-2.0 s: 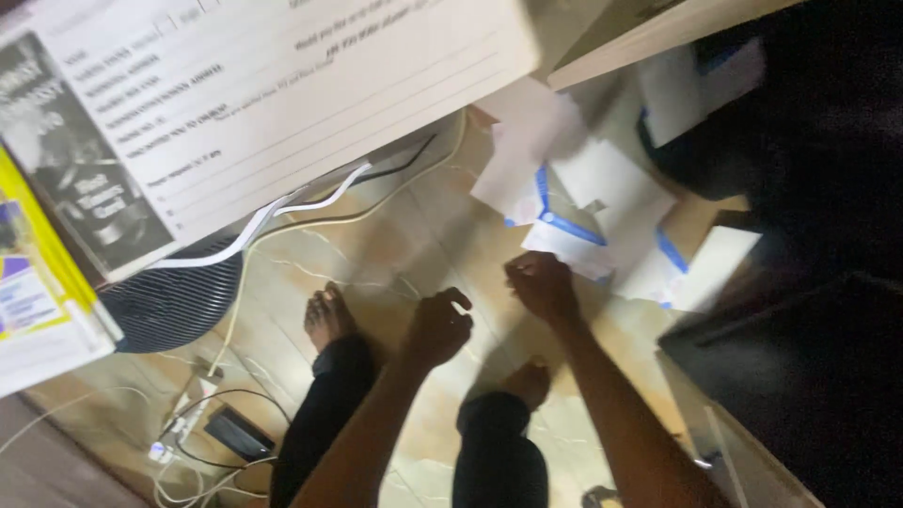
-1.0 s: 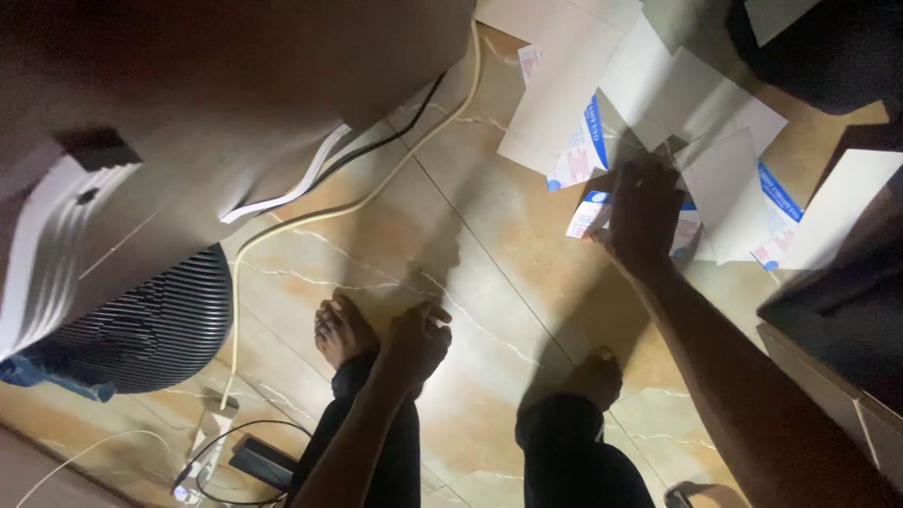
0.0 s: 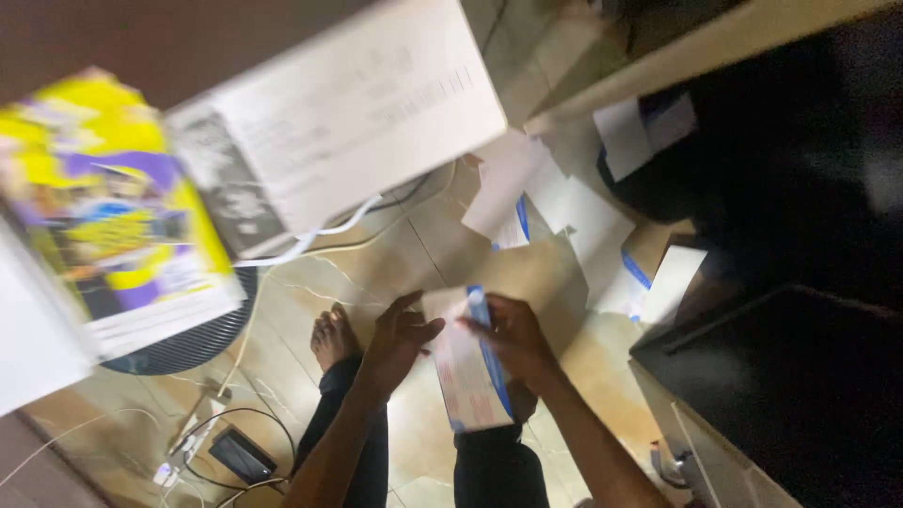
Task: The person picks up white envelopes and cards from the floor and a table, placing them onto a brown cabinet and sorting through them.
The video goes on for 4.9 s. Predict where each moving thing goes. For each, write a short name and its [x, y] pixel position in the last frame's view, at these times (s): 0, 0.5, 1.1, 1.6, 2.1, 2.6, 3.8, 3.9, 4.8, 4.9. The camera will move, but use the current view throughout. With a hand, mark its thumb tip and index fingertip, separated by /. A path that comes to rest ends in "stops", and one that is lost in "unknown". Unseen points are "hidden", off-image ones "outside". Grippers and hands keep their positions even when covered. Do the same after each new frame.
white envelope with blue printed front: [468, 358] [251, 463] outside outside outside outside [419, 347] [399, 367] outside outside
left hand: [439, 325]/[422, 298] [24, 431]/[79, 398] outside unknown
right hand: [464, 318]/[464, 308] outside/[278, 456] outside unknown

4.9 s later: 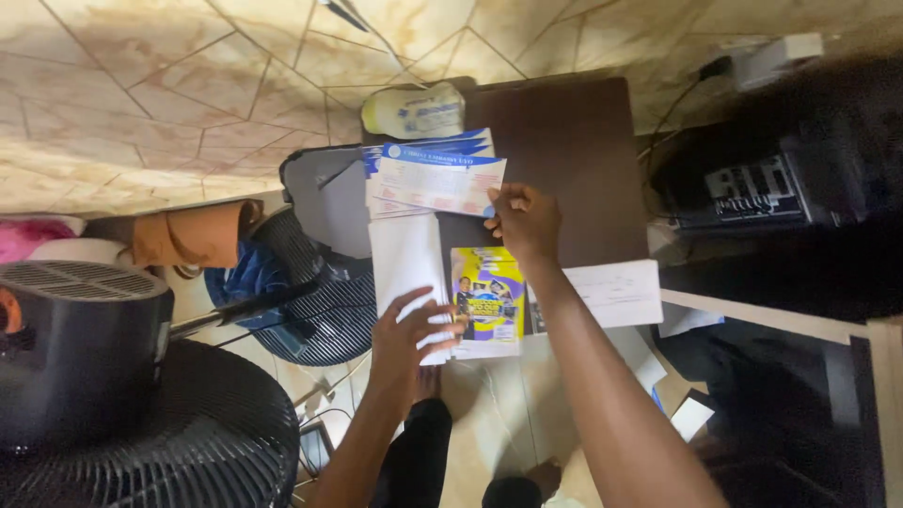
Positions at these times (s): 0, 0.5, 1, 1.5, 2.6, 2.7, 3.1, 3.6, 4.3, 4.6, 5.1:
white envelope with blue printed front: [597, 345] [597, 345] [597, 345] [597, 345] [589, 350] [596, 358] [624, 394] [544, 361] [428, 173] stops
left hand: [426, 311]/[431, 287] [472, 368]/[478, 357] [571, 410]/[574, 409] [549, 416]/[548, 414] [515, 403]/[514, 401] [522, 403]/[521, 400] [587, 391]/[569, 354] [512, 353]/[509, 346] [402, 265]/[402, 248] [464, 319]/[471, 305] [569, 413]/[572, 404]
right hand: [491, 192]/[496, 196] [545, 223]/[541, 227] [611, 436]/[597, 442] [575, 383]/[579, 393] [581, 368]/[597, 370] [588, 381]/[595, 382] [651, 426]/[643, 427] [603, 391]/[594, 374] [466, 181]/[484, 176] [487, 207]/[504, 185] [612, 413]/[608, 429]

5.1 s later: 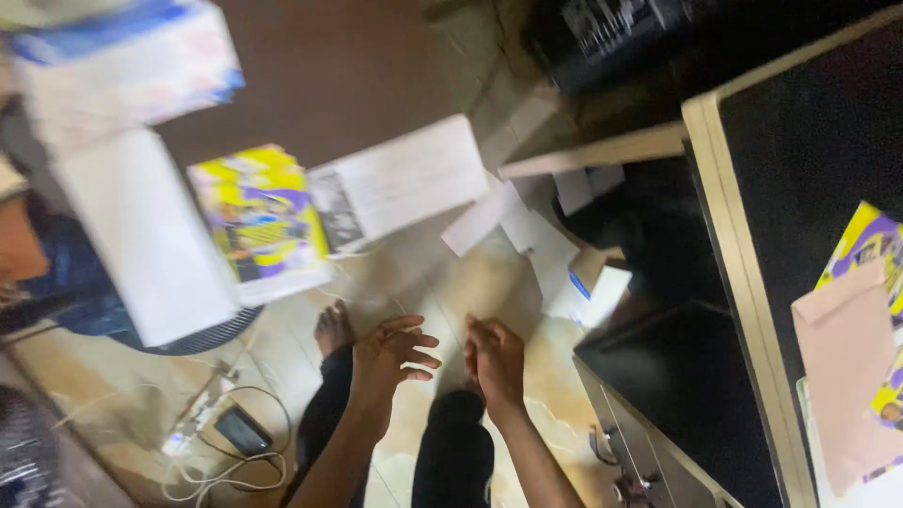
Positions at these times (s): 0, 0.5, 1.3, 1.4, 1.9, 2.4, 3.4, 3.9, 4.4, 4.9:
white envelope with blue printed front: [478, 220] [478, 220] [473, 222] [468, 221] [463, 258] [456, 306] [109, 75] [127, 72] [127, 72] hidden
left hand: [407, 335]/[418, 322] [455, 343]/[453, 332] [415, 333]/[414, 327] [409, 339]/[407, 332] [448, 311]/[449, 266] [427, 354]/[436, 324] outside/[38, 201] [130, 287]/[161, 265] [394, 338]/[403, 331] [466, 336]/[463, 332]
right hand: [469, 318]/[469, 338] [470, 305]/[477, 316] [447, 247]/[490, 255] [448, 251]/[487, 254] [453, 299]/[467, 281] [445, 374]/[443, 335] [134, 60]/[153, 74] [233, 169]/[245, 157] [473, 355]/[471, 358] [544, 301]/[551, 302]

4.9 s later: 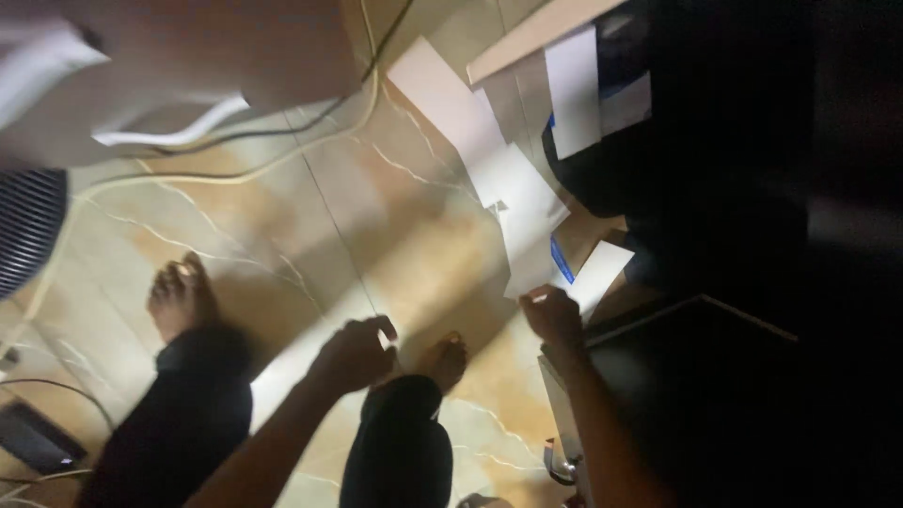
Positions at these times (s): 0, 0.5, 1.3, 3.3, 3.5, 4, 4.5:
white envelope with blue printed front: [598, 277] [598, 277] [550, 256] hidden hidden hidden hidden
left hand: [390, 350]/[386, 341] [402, 317]/[399, 315] [417, 328]/[414, 318] outside/[114, 495] [145, 495]/[168, 463] [220, 277]/[222, 264] [222, 247]/[207, 227]
right hand: [520, 298]/[529, 299] [551, 266]/[581, 252] [585, 246]/[597, 237] unknown

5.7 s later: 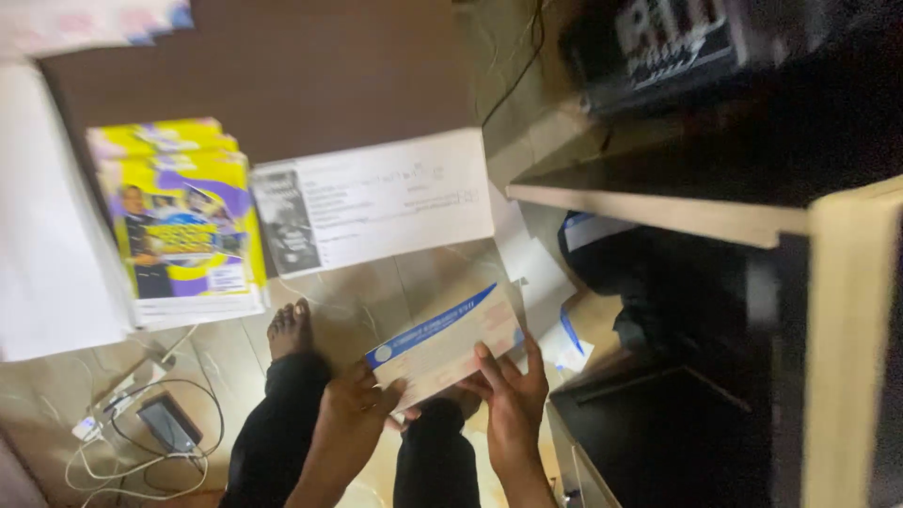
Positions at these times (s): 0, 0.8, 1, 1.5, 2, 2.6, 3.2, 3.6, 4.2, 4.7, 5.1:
white envelope with blue printed front: [444, 346] [37, 8] outside outside stops
white envelope with blue printed front: [595, 230] [595, 230] [595, 230] [595, 230] [595, 230] [595, 230] [595, 230] [583, 226] [565, 221] [431, 336] [388, 350]
left hand: [403, 384]/[404, 365] outside [43, 426]/[74, 372] [168, 500]/[189, 460] [365, 501]/[369, 481] [456, 393]/[456, 383] [411, 412]/[422, 406] [404, 391]/[408, 384] [406, 387]/[407, 369] [434, 374]/[428, 318] [332, 373]/[339, 345]
right hand: [479, 351]/[509, 324] outside/[78, 2] outside [107, 194]/[150, 190] [466, 448]/[456, 477] [529, 389]/[526, 403] [502, 309]/[507, 310] [530, 243]/[544, 236] [530, 253]/[547, 248] [439, 340]/[459, 322] [464, 368]/[467, 378]

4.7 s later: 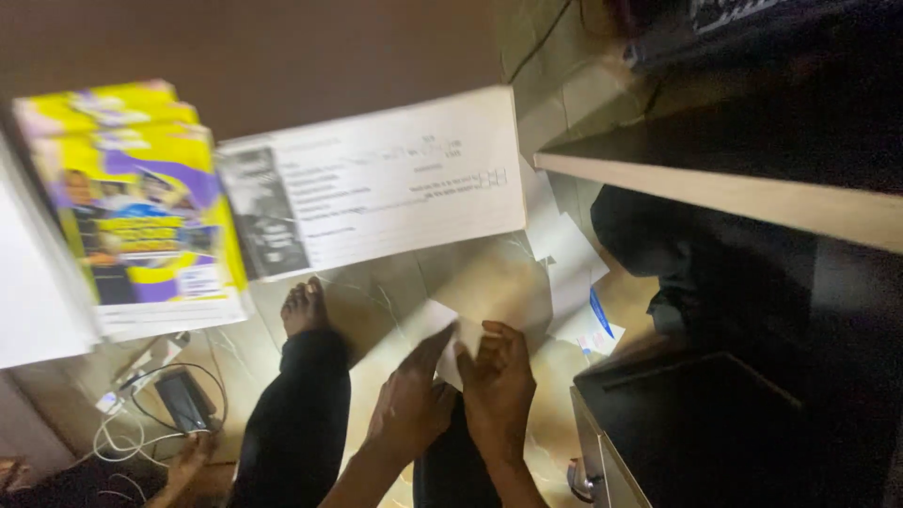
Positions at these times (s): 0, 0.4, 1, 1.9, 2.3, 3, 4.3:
white envelope with blue printed front: [449, 346] [396, 377] outside outside outside hidden hidden
plain white envelope: [536, 195] [536, 195] [536, 195] [536, 195] [536, 195] [536, 195] [489, 254]
left hand: [452, 386]/[446, 321] [317, 419]/[330, 377] outside outside/[121, 437] [312, 496]/[331, 462] [312, 292]/[307, 278] [321, 290]/[319, 278]
right hand: [458, 348]/[483, 326] [490, 402]/[492, 407] outside outside/[76, 136] [453, 450]/[455, 446] [519, 310]/[528, 305] [483, 279]/[516, 247]

